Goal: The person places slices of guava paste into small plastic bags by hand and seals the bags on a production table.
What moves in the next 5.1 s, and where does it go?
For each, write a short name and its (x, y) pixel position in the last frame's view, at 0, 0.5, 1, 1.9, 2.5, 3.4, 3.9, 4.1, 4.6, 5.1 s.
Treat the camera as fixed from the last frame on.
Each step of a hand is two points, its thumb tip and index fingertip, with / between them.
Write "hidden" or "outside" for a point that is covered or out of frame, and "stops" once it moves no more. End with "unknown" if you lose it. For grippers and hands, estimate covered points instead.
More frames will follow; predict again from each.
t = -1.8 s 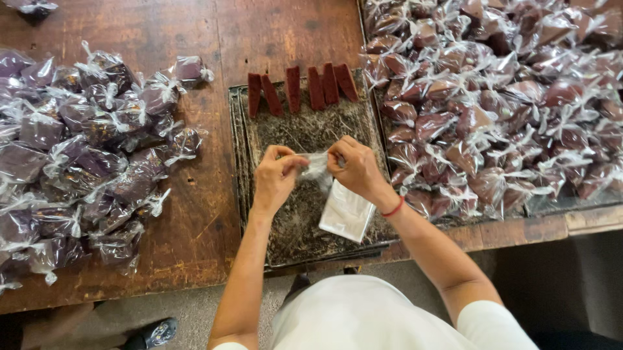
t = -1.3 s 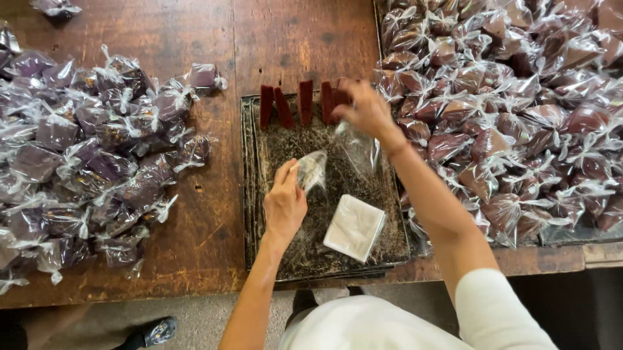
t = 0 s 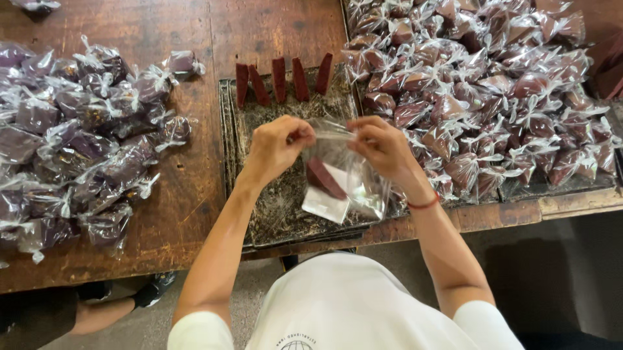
guava paste slice: (325, 178) (321, 157) (333, 188) (324, 182) hidden hidden hidden hidden hidden hidden
guava paste slice: (324, 74) (324, 74) (324, 74) (324, 74) (324, 74) (324, 74) (324, 74) (324, 74) (324, 74) (317, 125)
small clear plastic bag: (327, 163) (319, 157) (333, 186) (325, 181) hidden hidden hidden hidden hidden hidden
small clear plastic bag: (369, 191) (353, 217) (355, 212) (347, 219) (367, 165) (344, 149) (323, 137) (309, 153) (292, 161) (301, 119)
left hand: (310, 139)/(310, 135) (306, 146)/(297, 148) (325, 168)/(321, 161) (317, 158)/(316, 156) (350, 144)/(357, 137) (306, 146)/(319, 158) (313, 138)/(315, 138) (292, 150)/(291, 138) (273, 178)/(273, 160) (300, 138)/(308, 109)
right hand: (348, 142)/(356, 146) (334, 168)/(332, 164) (335, 161)/(330, 162) (346, 166)/(346, 163) (367, 121)/(373, 92) (364, 116)/(360, 122) (322, 144)/(330, 136) (320, 142)/(325, 140) (326, 65)/(333, 47) (339, 142)/(334, 134)

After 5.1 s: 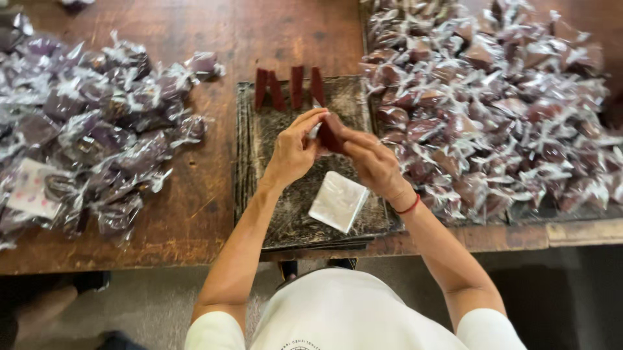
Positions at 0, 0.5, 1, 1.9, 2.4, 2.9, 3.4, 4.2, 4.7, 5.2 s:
guava paste slice: (331, 133) (348, 177) (344, 139) (345, 198) (337, 194) (381, 181) hidden hidden hidden hidden
small clear plastic bag: (315, 126) (344, 165) (342, 139) (339, 195) (334, 186) (376, 178) hidden hidden hidden hidden
small clear plastic bag: hidden hidden hidden hidden hidden hidden (328, 192) (330, 170) (323, 177) (303, 171)
left hand: (313, 145)/(323, 118) (330, 156)/(345, 140) (324, 168)/(324, 162) (330, 181)/(329, 176) (332, 178)/(336, 181) (325, 178)/(322, 170) (318, 180)/(318, 174) (316, 172)/(315, 169) (309, 178)/(311, 169) (289, 182)/(291, 174)
right hand: (352, 152)/(347, 144) (345, 169)/(338, 156) (374, 163)/(371, 160) (338, 179)/(333, 179) (341, 188)/(343, 174) (398, 173)/(393, 179) (375, 185)/(373, 177) (334, 173)/(343, 167) (336, 167)/(338, 166) (315, 162)/(313, 149)

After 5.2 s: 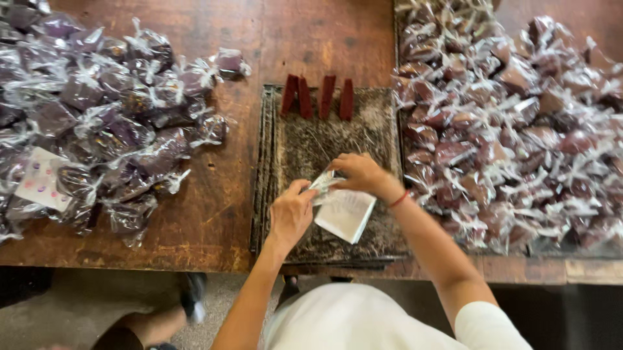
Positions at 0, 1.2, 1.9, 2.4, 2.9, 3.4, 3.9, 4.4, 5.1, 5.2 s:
stack of small plastic bags: (346, 213) (346, 213) (346, 213) (346, 213) (346, 213) (346, 213) (344, 211) (338, 209) (337, 203) (337, 203)
guava paste slice: (347, 99) (348, 188) (343, 208) (337, 188) (353, 222) (364, 212) (397, 194) hidden hidden hidden
small clear plastic bag: (324, 185) (350, 200) (347, 201) (336, 186) (354, 219) (363, 210) (398, 193) hidden hidden hidden
small clear plastic bag: hidden hidden hidden hidden hidden hidden hidden (343, 205) (360, 229) (367, 231)
left hand: (311, 197)/(314, 188) (337, 194)/(357, 166) (335, 179)/(333, 174) (333, 185)/(325, 183) (352, 205)/(352, 202) (354, 199)/(357, 205) (337, 192)/(332, 184) (336, 193)/(336, 191) (346, 193)/(346, 189) (350, 191)/(350, 186)
right hand: (336, 176)/(335, 162) (349, 189)/(345, 183) (368, 182)/(368, 186) (352, 206)/(349, 203) (358, 194)/(353, 190) (357, 210)/(362, 197) (426, 191)/(419, 195) (362, 191)/(366, 181) (363, 191)/(360, 187) (362, 196)/(369, 181)

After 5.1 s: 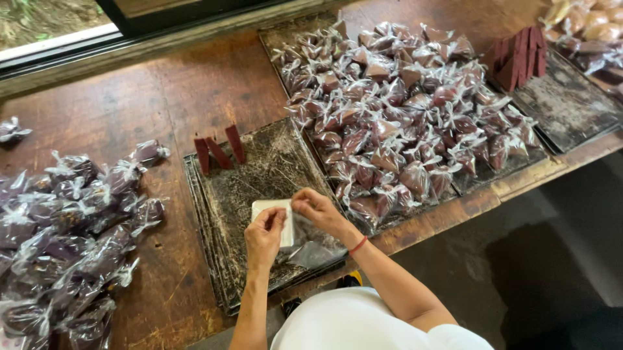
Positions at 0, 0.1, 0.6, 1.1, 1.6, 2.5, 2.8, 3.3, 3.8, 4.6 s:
guava paste slice: (236, 144) (236, 144) (236, 144) (236, 144) (250, 150) (260, 198) (264, 199) (263, 202) (261, 206) (254, 194)
small clear plastic bag: (310, 238) (314, 237) (289, 210) (274, 228) (240, 212) (263, 189) (269, 195) (271, 196) (268, 201) (259, 193)
left hand: (283, 213)/(282, 210) (286, 209)/(285, 206) (278, 215)/(276, 210) (256, 239)/(255, 224) (232, 222)/(222, 206) (267, 201)/(259, 170) (275, 202)/(268, 176) (271, 213)/(267, 182) (264, 209)/(259, 192) (263, 206)/(265, 208)
right hand: (296, 205)/(295, 203) (294, 208)/(296, 194) (303, 199)/(305, 199) (258, 174)/(257, 159) (258, 150)/(254, 142) (297, 206)/(274, 198) (290, 200)/(270, 198) (291, 211)/(273, 210) (289, 212)/(290, 209) (282, 220)/(273, 220)

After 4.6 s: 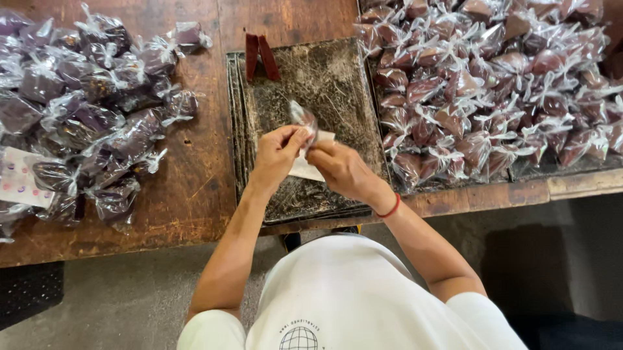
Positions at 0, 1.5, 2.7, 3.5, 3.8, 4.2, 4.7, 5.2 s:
stack of small plastic bags: (310, 159) (303, 153) (299, 150) stops
guava paste slice: (269, 58) (269, 58) (269, 58) (269, 58) (269, 58) (274, 64) (277, 65) (298, 78)
small clear plastic bag: hidden (303, 151) (320, 168) (301, 135) (267, 173) (240, 189) (317, 181) (286, 145)
left hand: (303, 136)/(303, 138) (286, 136)/(286, 137) (300, 154)/(316, 155) (284, 155)/(287, 157) (247, 182)/(238, 168) (226, 209)/(227, 197) (297, 188)/(303, 166) (279, 154)/(279, 132)
right hand: (321, 156)/(313, 153) (427, 99)/(422, 93) (309, 145)/(325, 151) (303, 143)/(307, 141) (276, 144)/(279, 139) (284, 61)/(284, 43) (279, 63)/(274, 32) (326, 86)/(325, 74)

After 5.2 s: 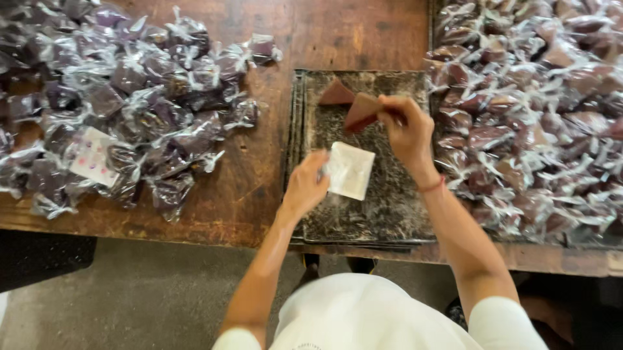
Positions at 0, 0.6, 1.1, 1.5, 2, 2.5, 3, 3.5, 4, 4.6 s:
stack of small plastic bags: (349, 170) (349, 170) (349, 170) (349, 170) (349, 170) (349, 170) (349, 170) (349, 170) (338, 176) (332, 173)
guava paste slice: (363, 112) (382, 153) (389, 166) (388, 198) (386, 148) (386, 207) (371, 197) (363, 218) (510, 116) hidden
small clear plastic bag: (332, 167) (363, 145) (379, 157) (383, 181) (371, 143) (376, 201) (362, 193) (357, 214) (508, 109) hidden
left hand: (325, 175)/(327, 155) (359, 158)/(371, 125) (372, 161)/(387, 137) (365, 150)/(365, 143) (355, 154)/(350, 153) (369, 185)/(366, 181) (360, 177)/(363, 179) (350, 201)/(351, 198) (328, 157)/(320, 154) (352, 163)/(350, 165)
right hand: (381, 118)/(383, 107) (390, 171)/(383, 162) (379, 162)/(377, 152) (400, 162)/(402, 165) (381, 178)/(380, 174) (373, 174)/(367, 172) (371, 183)/(371, 178) (362, 212)/(366, 215) (480, 159)/(473, 166) (366, 176)/(367, 172)

